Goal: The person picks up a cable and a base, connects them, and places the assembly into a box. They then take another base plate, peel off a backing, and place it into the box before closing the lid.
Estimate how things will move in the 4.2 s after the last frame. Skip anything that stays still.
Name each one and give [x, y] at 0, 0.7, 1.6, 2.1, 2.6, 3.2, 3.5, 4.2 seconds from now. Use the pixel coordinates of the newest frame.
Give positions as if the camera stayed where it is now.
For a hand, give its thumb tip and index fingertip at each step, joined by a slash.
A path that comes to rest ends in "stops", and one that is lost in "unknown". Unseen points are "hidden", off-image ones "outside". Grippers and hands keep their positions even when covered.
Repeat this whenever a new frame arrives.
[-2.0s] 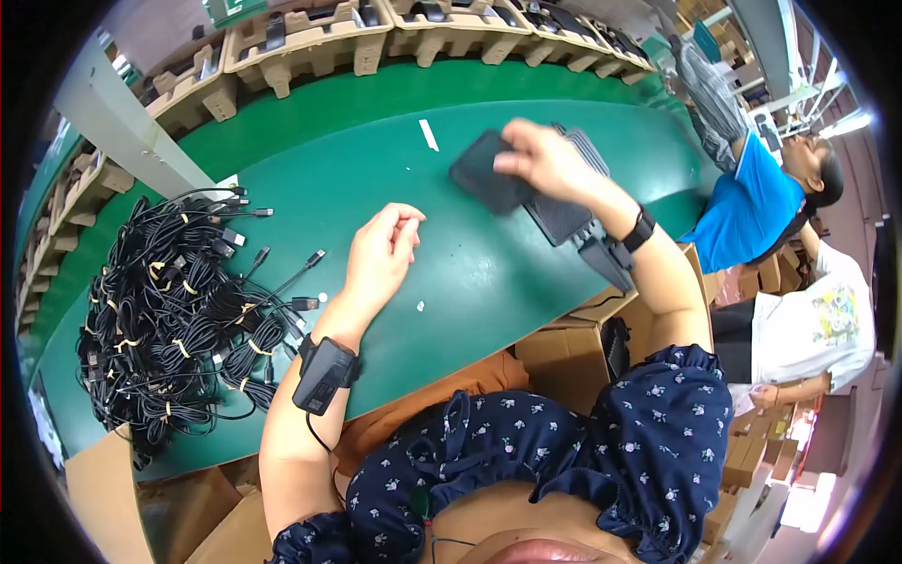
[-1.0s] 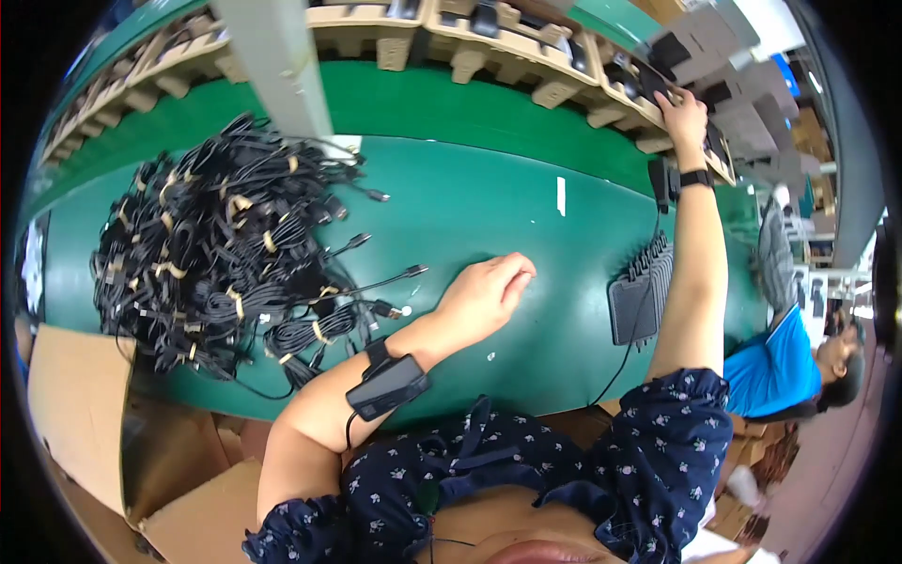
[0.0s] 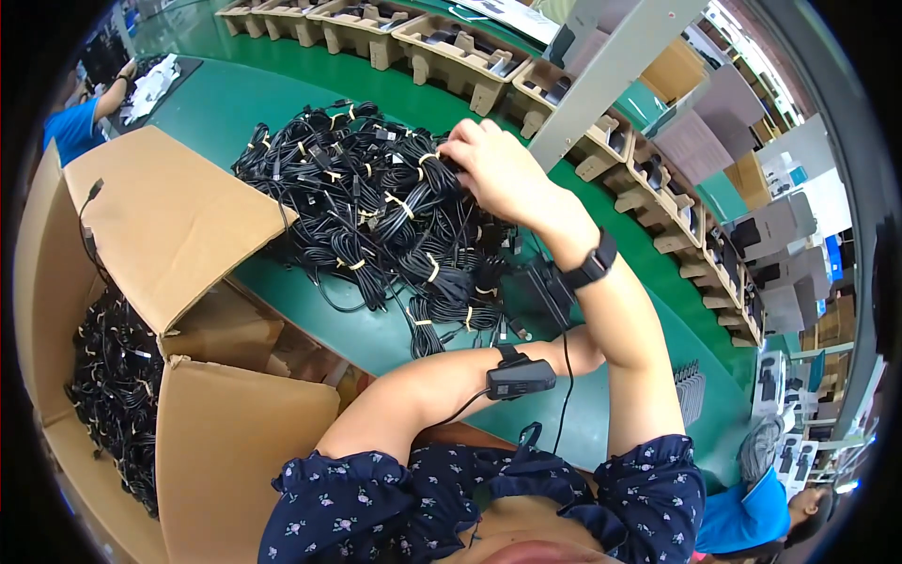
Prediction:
bundled black USB cable: [451, 159] [586, 275] [679, 296] [611, 290] [618, 301] [747, 267] [733, 255] hidden
left hand: [622, 349]/[638, 333] [613, 346]/[615, 326] [627, 296]/[633, 303] [611, 290]/[614, 290] [609, 285]/[607, 289] [597, 305]/[597, 304] [594, 304]/[594, 305] [604, 316]/[604, 319]
right hand: [463, 174]/[451, 150] [605, 274]/[601, 248] [685, 299]/[678, 294] [615, 303]/[620, 278] [630, 311]/[628, 295] [748, 269]/[754, 263] [736, 249]/[743, 253] [722, 246]/[728, 258]

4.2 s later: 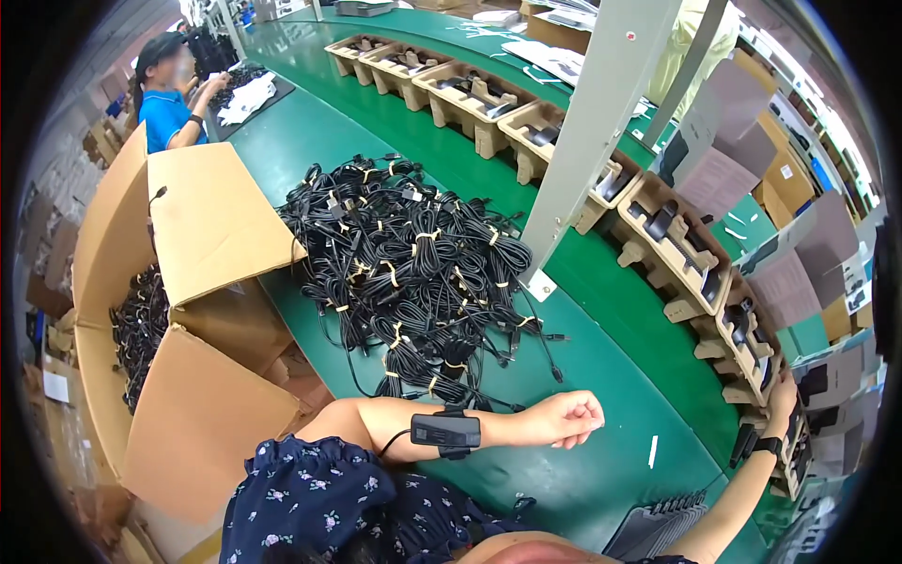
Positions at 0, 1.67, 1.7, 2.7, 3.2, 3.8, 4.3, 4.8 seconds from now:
dark gray base plate: [637, 537] [637, 537] [637, 537] [629, 522] [592, 514] [610, 475] [742, 428] [801, 392]
right hand: [779, 360]/[785, 374] [740, 440]/[763, 425] [730, 456]/[754, 439] [614, 532]/[660, 512] [565, 555]/[606, 487] [633, 490]/[640, 475] [764, 431]/[769, 423] [818, 392]/[823, 391]

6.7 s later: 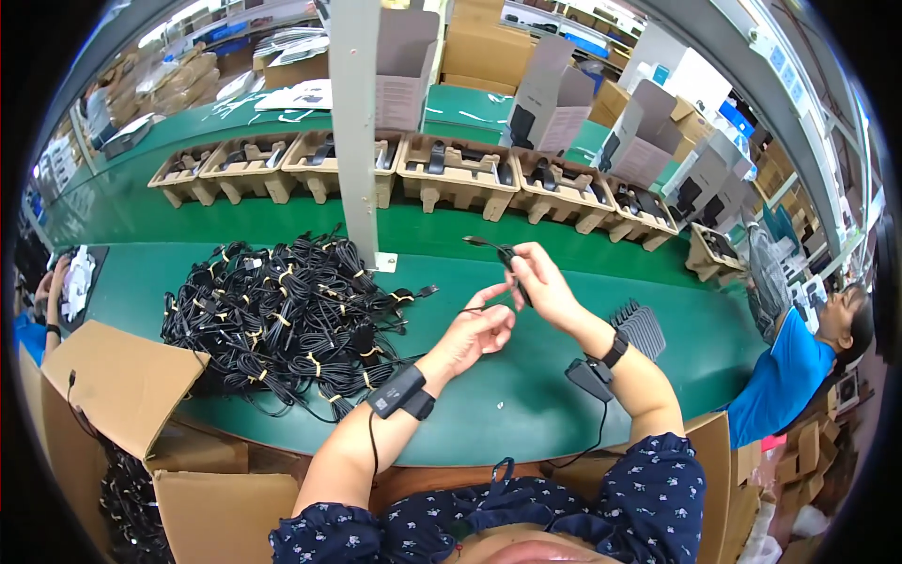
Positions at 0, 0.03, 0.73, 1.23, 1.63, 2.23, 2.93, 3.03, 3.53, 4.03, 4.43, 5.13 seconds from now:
bundled black USB cable: [512, 264] [523, 263] [504, 321] [643, 193] [629, 186] hidden hidden hidden hidden hidden hidden hidden
dark gray base plate: [605, 359] [605, 359] [605, 359] [605, 359] [605, 359] [605, 359] [605, 359] [605, 359] [605, 359] [563, 355] [510, 350] [502, 387]
left hand: [507, 307]/[513, 291] [504, 305]/[514, 291] [504, 331]/[505, 313] [490, 326]/[493, 314] [482, 326]/[484, 317] [490, 332]/[494, 324] [494, 332]/[501, 319] [486, 331]/[491, 320] [495, 320]/[499, 315] [499, 317]/[501, 310] [500, 331]/[487, 302] [439, 267]/[445, 269]
right hand: [517, 258]/[513, 256] [528, 260]/[523, 258] [514, 340]/[506, 304] [648, 187]/[650, 192] [627, 181]/[638, 184] [627, 188]/[632, 190] [640, 207]/[645, 201] [632, 214]/[628, 199] [631, 308]/[636, 262] [569, 364]/[566, 311] [515, 351]/[504, 307] [533, 285]/[523, 264]

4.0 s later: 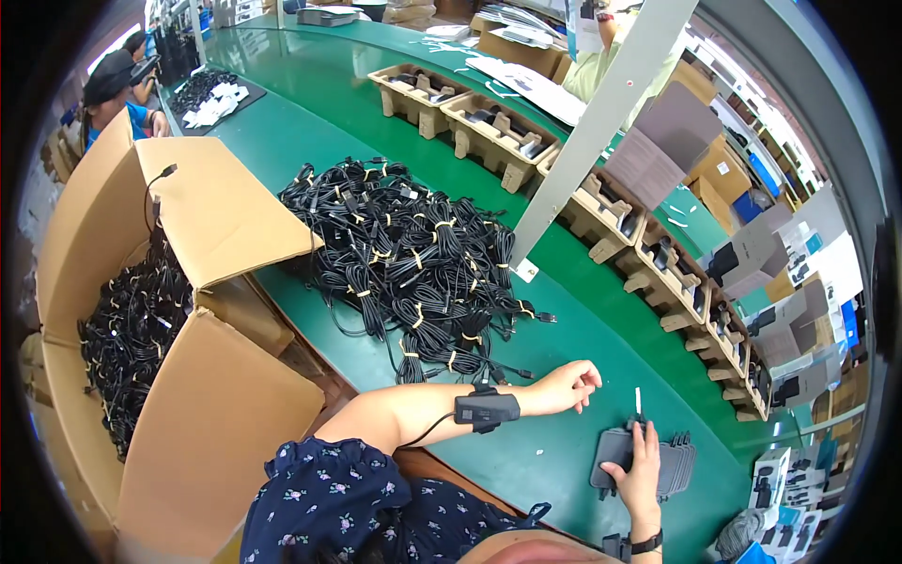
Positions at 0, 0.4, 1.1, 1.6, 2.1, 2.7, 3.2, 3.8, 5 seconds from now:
dark gray base plate: [615, 460] [584, 427] [555, 453] stops
dark gray base plate: hidden hidden [605, 360] [631, 366] [762, 343] [754, 356] hidden hidden hidden
bundled black USB cable: hidden hidden hidden hidden hidden hidden hidden [523, 259] [656, 391]
left hand: [592, 393]/[597, 388] [584, 405]/[592, 373] [579, 317]/[581, 322] [588, 356]/[593, 360] [581, 361]/[582, 367] [569, 360]/[573, 365] [586, 370]/[590, 375] [596, 388]/[598, 391] [593, 390]/[600, 319]
right hand: [609, 470]/[642, 425] [582, 429]/[603, 387] [640, 387]/[644, 363] [641, 373]/[653, 363] [766, 350]/[774, 353] [761, 360]/[773, 362] [683, 296]/[685, 288] [524, 278]/[534, 264] [657, 404]/[670, 398]

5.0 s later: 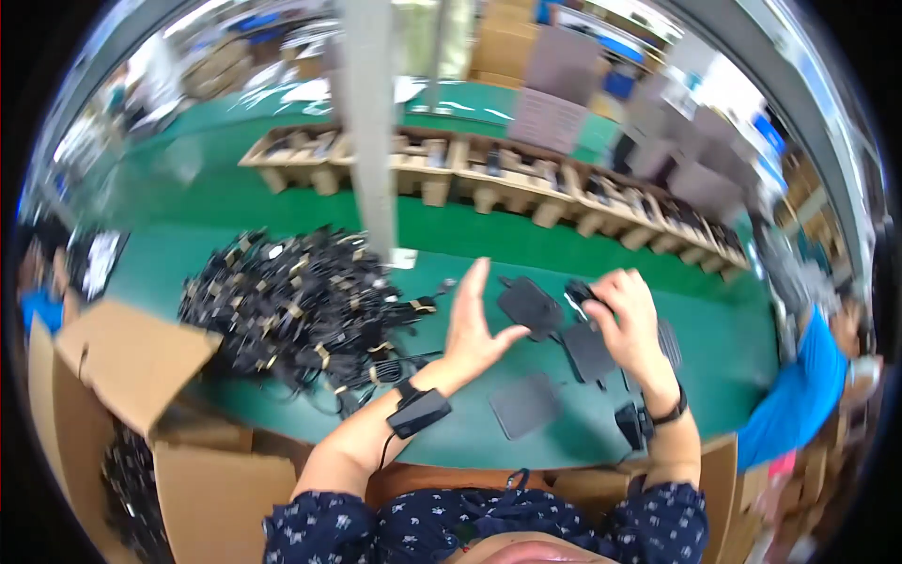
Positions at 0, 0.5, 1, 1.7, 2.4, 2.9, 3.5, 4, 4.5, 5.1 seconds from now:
dark gray base plate: [588, 351] [588, 351] [588, 351] [588, 351] [588, 351] [588, 351] [588, 351] [582, 345] [612, 305] [697, 202]
bundled black USB cable: [582, 296] [543, 324] [548, 355] [713, 209] [678, 208] hidden hidden hidden hidden hidden
left hand: [526, 328]/[489, 263] [534, 309]/[559, 330] [546, 349]/[546, 361] [512, 336]/[518, 337] [506, 339]/[509, 339] [493, 344]/[496, 341] [496, 332]/[504, 331] [504, 334]/[511, 334] [503, 337]/[510, 336] [496, 341]/[504, 338]
right hand: [591, 307]/[600, 294] [550, 331]/[552, 307] [561, 366]/[546, 337] [714, 212]/[721, 211] [678, 205]/[686, 207] [668, 201]/[679, 210] [585, 350]/[607, 323] [572, 382]/[594, 316] [623, 303]/[636, 294] [709, 196]/[714, 198]

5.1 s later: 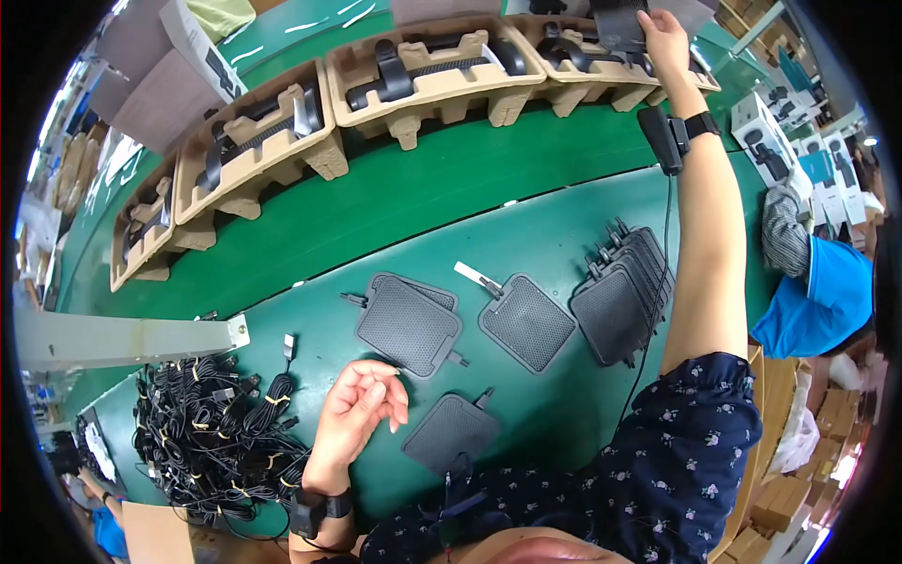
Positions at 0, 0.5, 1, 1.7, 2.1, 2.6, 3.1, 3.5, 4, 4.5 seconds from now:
dark gray base plate: [620, 24] [606, 48] hidden hidden hidden hidden hidden hidden hidden hidden
bundled black USB cable: hidden hidden hidden [224, 351] [290, 299] [393, 245] [360, 365] [418, 438] [523, 125] [614, 25]
left hand: [378, 386]/[389, 372] [401, 375]/[414, 364] [427, 359]/[435, 352] [443, 342]/[458, 347] [388, 365]/[389, 306] [386, 364]/[350, 339] [352, 367]/[391, 319] [421, 411]/[451, 427] [381, 372]/[397, 346] [370, 383]/[385, 360]
right hand: [636, 13]/[645, 14] [614, 41]/[627, 36] [252, 356]/[232, 349] [238, 364]/[218, 338] [317, 319]/[302, 280] [407, 278]/[420, 236] [377, 395]/[347, 362] [449, 433]/[385, 402] [544, 153]/[543, 118] [620, 18]/[631, 25]

